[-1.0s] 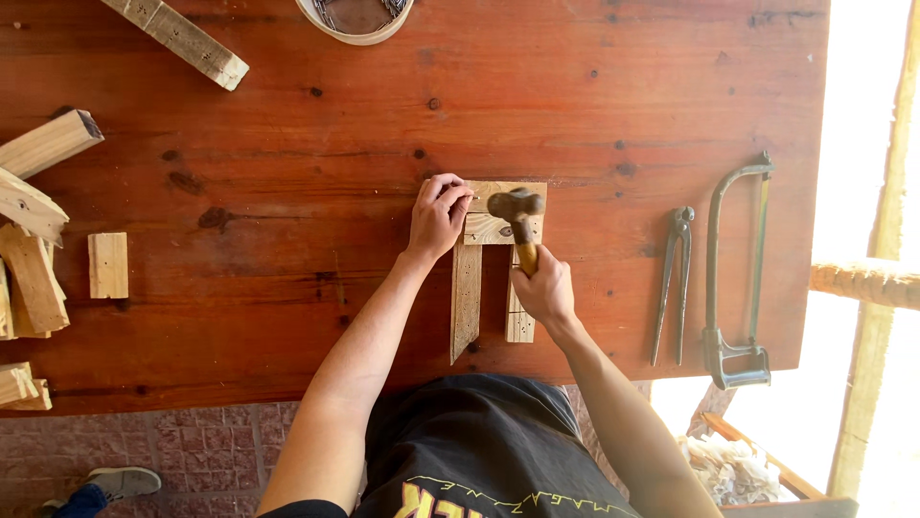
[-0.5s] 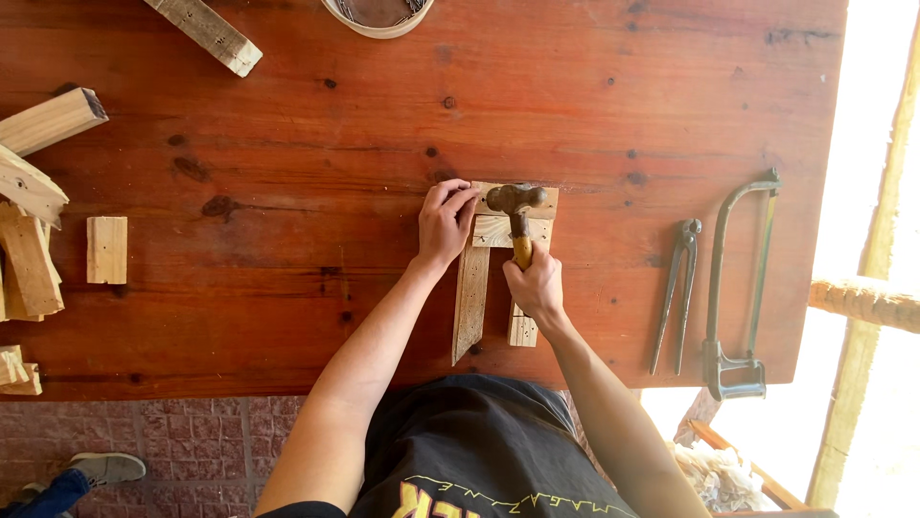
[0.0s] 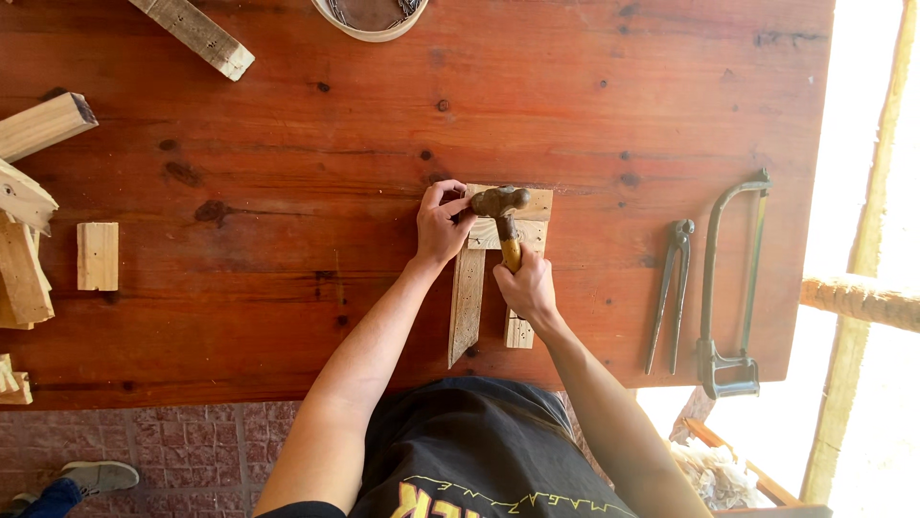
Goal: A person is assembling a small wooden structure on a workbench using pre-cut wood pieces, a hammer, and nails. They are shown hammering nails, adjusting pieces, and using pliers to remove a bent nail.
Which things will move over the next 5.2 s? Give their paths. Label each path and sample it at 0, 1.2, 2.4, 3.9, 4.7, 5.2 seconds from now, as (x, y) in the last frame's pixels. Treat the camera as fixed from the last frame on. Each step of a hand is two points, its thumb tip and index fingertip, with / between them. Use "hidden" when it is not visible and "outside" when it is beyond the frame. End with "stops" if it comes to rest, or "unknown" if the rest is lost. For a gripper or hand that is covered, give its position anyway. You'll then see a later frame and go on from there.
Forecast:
right hand: (504, 270)/(509, 270) (516, 265)/(528, 258) stops

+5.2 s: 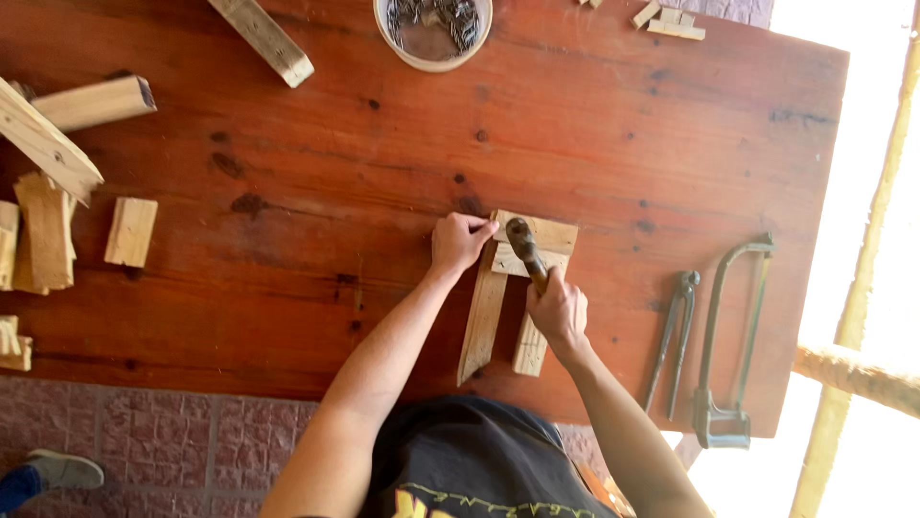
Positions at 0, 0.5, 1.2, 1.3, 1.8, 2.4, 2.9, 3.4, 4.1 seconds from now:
ball-peen hammer with wooden handle: (529, 253) (531, 251) (537, 250) (539, 254) (535, 245) (590, 311) (623, 314) (623, 302) (631, 323)
left hand: (495, 220)/(491, 215) (494, 215)/(490, 213) (494, 217)/(490, 216) (493, 218)/(489, 217) (494, 217)/(489, 216) (483, 242)/(479, 230) (478, 309)/(462, 289) (570, 354)/(575, 341) (493, 332)/(459, 297)
right hand: (533, 282)/(546, 281) (538, 290)/(548, 287) (538, 287)/(548, 284) (540, 287)/(550, 285) (534, 283)/(545, 282) (575, 349)/(579, 352) (608, 342)/(616, 337) (608, 329)/(633, 322) (522, 322)/(562, 292)

